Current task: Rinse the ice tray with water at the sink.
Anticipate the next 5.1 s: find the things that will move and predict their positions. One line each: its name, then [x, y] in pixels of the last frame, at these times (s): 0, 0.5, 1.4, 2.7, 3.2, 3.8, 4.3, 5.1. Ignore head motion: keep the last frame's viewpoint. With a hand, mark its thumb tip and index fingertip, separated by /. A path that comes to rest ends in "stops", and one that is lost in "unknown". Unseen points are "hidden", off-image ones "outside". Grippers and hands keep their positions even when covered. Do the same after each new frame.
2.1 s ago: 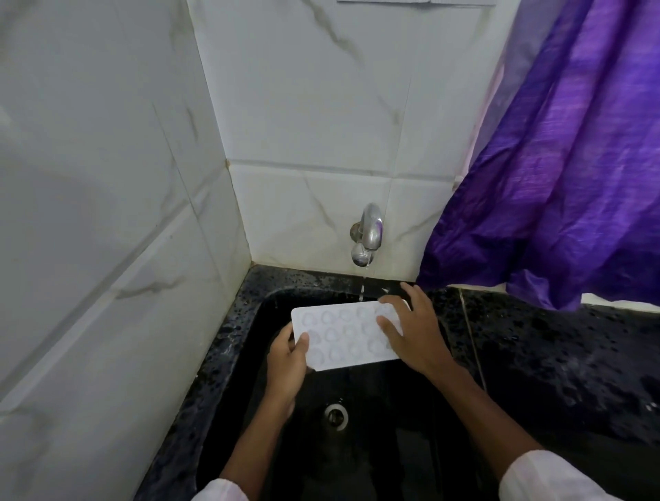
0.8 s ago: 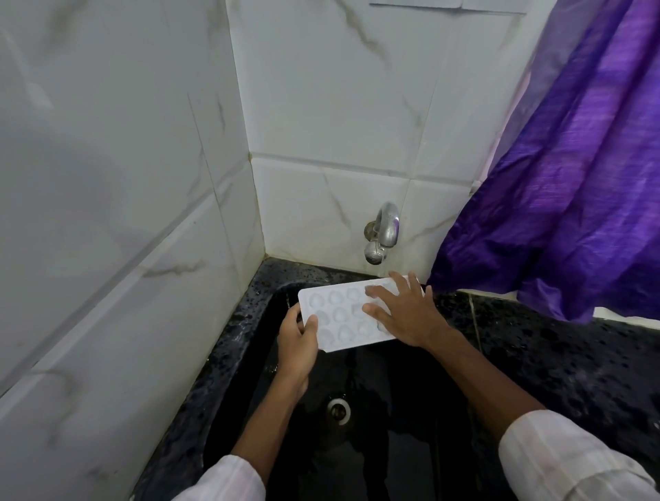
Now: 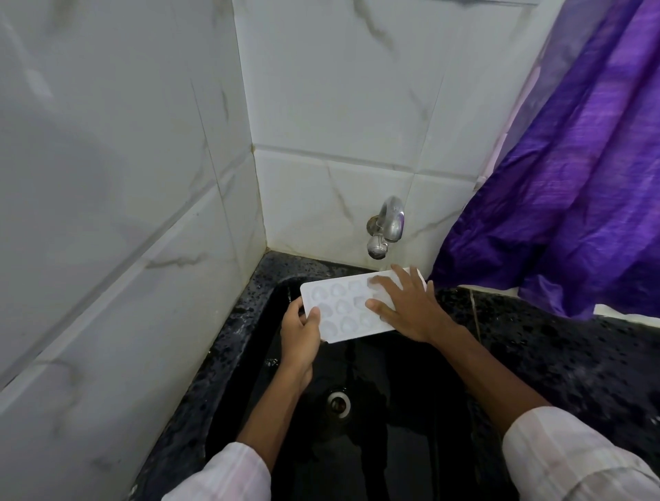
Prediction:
white ice tray: [363, 305] [359, 292] [363, 296] [355, 291] [354, 288] [355, 289] [352, 290] [363, 329]
left hand: [314, 309]/[314, 296] [314, 299]/[314, 290] [318, 302]/[315, 289] [310, 302]/[306, 291] [310, 298]/[305, 290] [309, 301]/[303, 291] [310, 306]/[304, 295] [314, 330]/[314, 316]
right hand: [372, 300]/[373, 280] [372, 301]/[381, 284] [371, 306]/[375, 289] [370, 314]/[386, 285] [370, 311]/[379, 293] [367, 319]/[373, 293] [369, 328]/[372, 293] [419, 312]/[428, 312]

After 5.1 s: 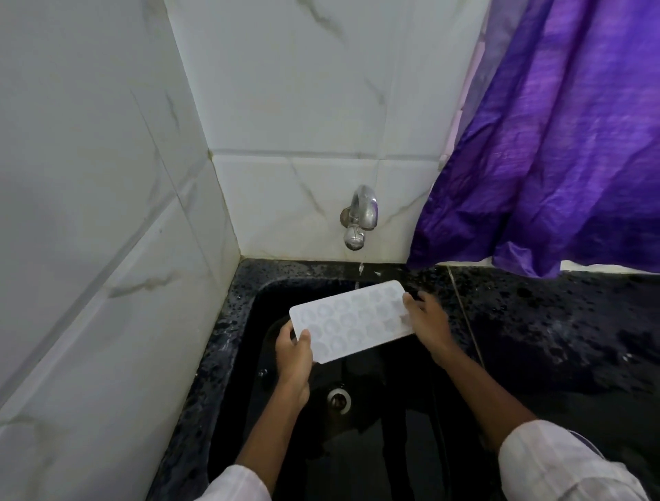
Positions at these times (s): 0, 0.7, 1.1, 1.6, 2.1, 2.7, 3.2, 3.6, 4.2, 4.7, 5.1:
white ice tray: [353, 321] [362, 317] [370, 306] [382, 285] [373, 327] [354, 374] [362, 339] [346, 325] [328, 324] [326, 321] [325, 312]
left hand: [304, 331]/[302, 317] [298, 322]/[300, 317] [303, 313]/[306, 305] [304, 302]/[308, 290] [295, 326]/[285, 306] [335, 392]/[333, 372] [292, 346]/[299, 338] [301, 350]/[301, 335] [276, 348]/[280, 333] [266, 339]/[267, 326] [265, 329]/[261, 314]
right hand: [404, 295]/[413, 293] [417, 314]/[420, 307] [424, 306]/[431, 300] [439, 283]/[449, 280] [428, 339]/[445, 341] [408, 400]/[403, 397] [395, 326]/[401, 312] [377, 323]/[381, 310] [373, 303]/[365, 286] [373, 296]/[361, 285] [368, 285]/[356, 274]

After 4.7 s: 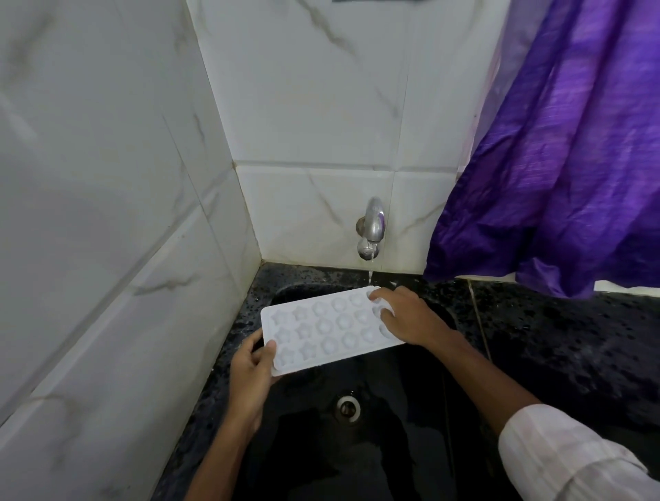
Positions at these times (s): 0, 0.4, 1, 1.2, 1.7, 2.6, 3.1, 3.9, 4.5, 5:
white ice tray: [332, 330] [331, 320] [333, 320] [334, 319] [333, 317] [334, 317] [327, 314] [326, 309] [325, 308] [322, 301]
left hand: [273, 342]/[275, 330] [272, 333]/[270, 318] [274, 330]/[271, 316] [275, 330]/[272, 315] [273, 329]/[273, 317] [274, 331]/[272, 318] [268, 329]/[267, 321] [269, 325]/[267, 315] stops
right hand: [380, 308]/[369, 296] [376, 296]/[365, 284] [379, 295]/[369, 282] [378, 294]/[372, 282] [376, 292]/[370, 280] [377, 290]/[368, 278] [375, 288]/[368, 273] [377, 293]/[369, 281] [379, 293]/[368, 283] [371, 289]/[371, 276]

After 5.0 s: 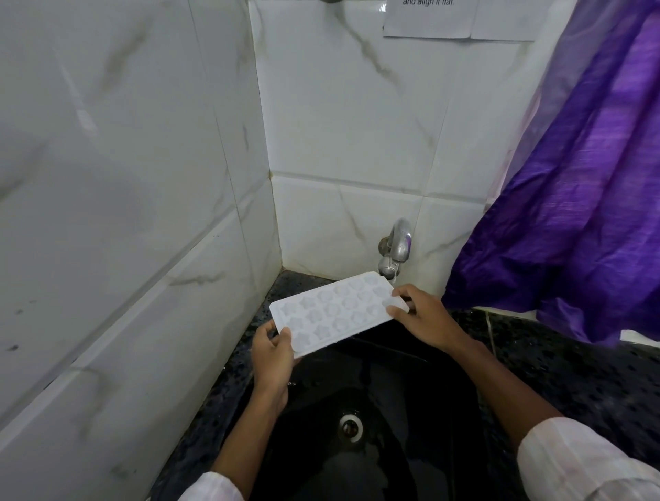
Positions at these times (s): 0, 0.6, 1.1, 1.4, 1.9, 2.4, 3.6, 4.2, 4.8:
white ice tray: [339, 313] [338, 310] [337, 312] [338, 316] [338, 322] [343, 331] [355, 320] [364, 291] [352, 376]
left hand: [284, 327]/[282, 321] [284, 325]/[282, 317] [284, 327]/[281, 317] [283, 328]/[280, 317] [282, 336]/[278, 325] [284, 343]/[283, 330] [281, 332]/[282, 325] [267, 304]/[268, 289] [292, 367]/[295, 357]
right hand: [389, 308]/[390, 295] [384, 322]/[388, 303] [388, 322]/[387, 302] [389, 327]/[387, 306] [390, 334]/[386, 313] [402, 311]/[396, 307] [421, 324]/[423, 321] [461, 287]/[453, 279] [412, 375]/[413, 363]

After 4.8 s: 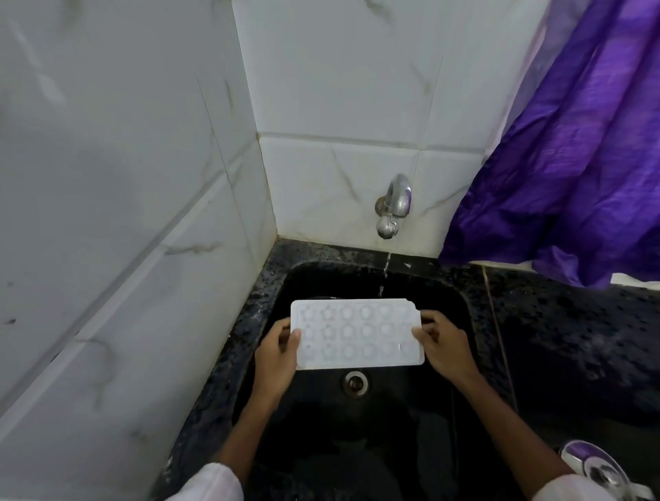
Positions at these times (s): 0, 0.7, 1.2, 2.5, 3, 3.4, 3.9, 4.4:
white ice tray: [357, 334] [361, 296] [356, 296] [360, 297] [361, 296] [351, 282] [357, 280] [356, 276]
left hand: [298, 329]/[300, 321] [308, 293]/[313, 289] [303, 293]/[306, 288] [307, 293]/[310, 286] [307, 293]/[310, 286] [299, 287]/[305, 280] stops
right hand: [415, 329]/[415, 317] [395, 282]/[389, 276] [388, 279]/[381, 272] [393, 283]/[386, 273] [394, 282]/[385, 274] [389, 275]/[390, 268] [378, 280]/[381, 269] [374, 296]/[380, 263]

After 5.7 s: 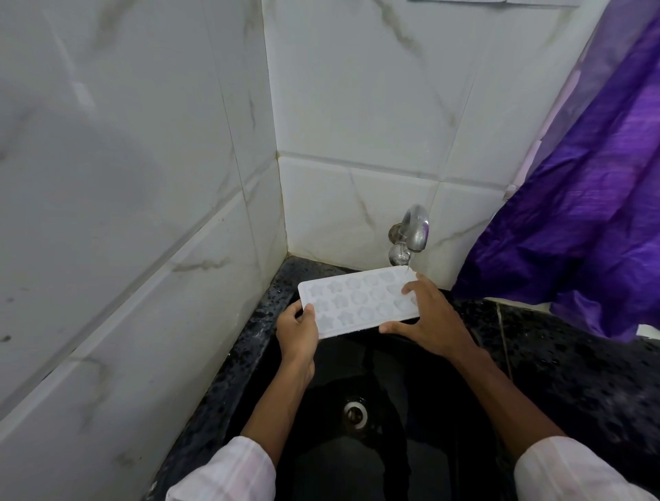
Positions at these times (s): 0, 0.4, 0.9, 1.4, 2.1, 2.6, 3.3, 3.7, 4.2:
white ice tray: [361, 301] [354, 302] [355, 305] [360, 310] [360, 311] [358, 314] [369, 357] [373, 342] [376, 323]
left hand: [308, 305]/[313, 299] [300, 309]/[307, 303] [303, 317]/[303, 311] [309, 322]/[308, 318] [309, 323]/[310, 318] [308, 323]/[307, 318] [307, 348]/[313, 344] [311, 335]/[313, 326] [311, 321]/[309, 308]
right hand: [379, 330]/[401, 293] [374, 328]/[398, 298] [379, 329]/[393, 306] [386, 331]/[394, 305] [385, 334]/[395, 309] [384, 338]/[392, 312] [430, 350]/[420, 350] [436, 345]/[432, 339] [444, 330]/[445, 323]

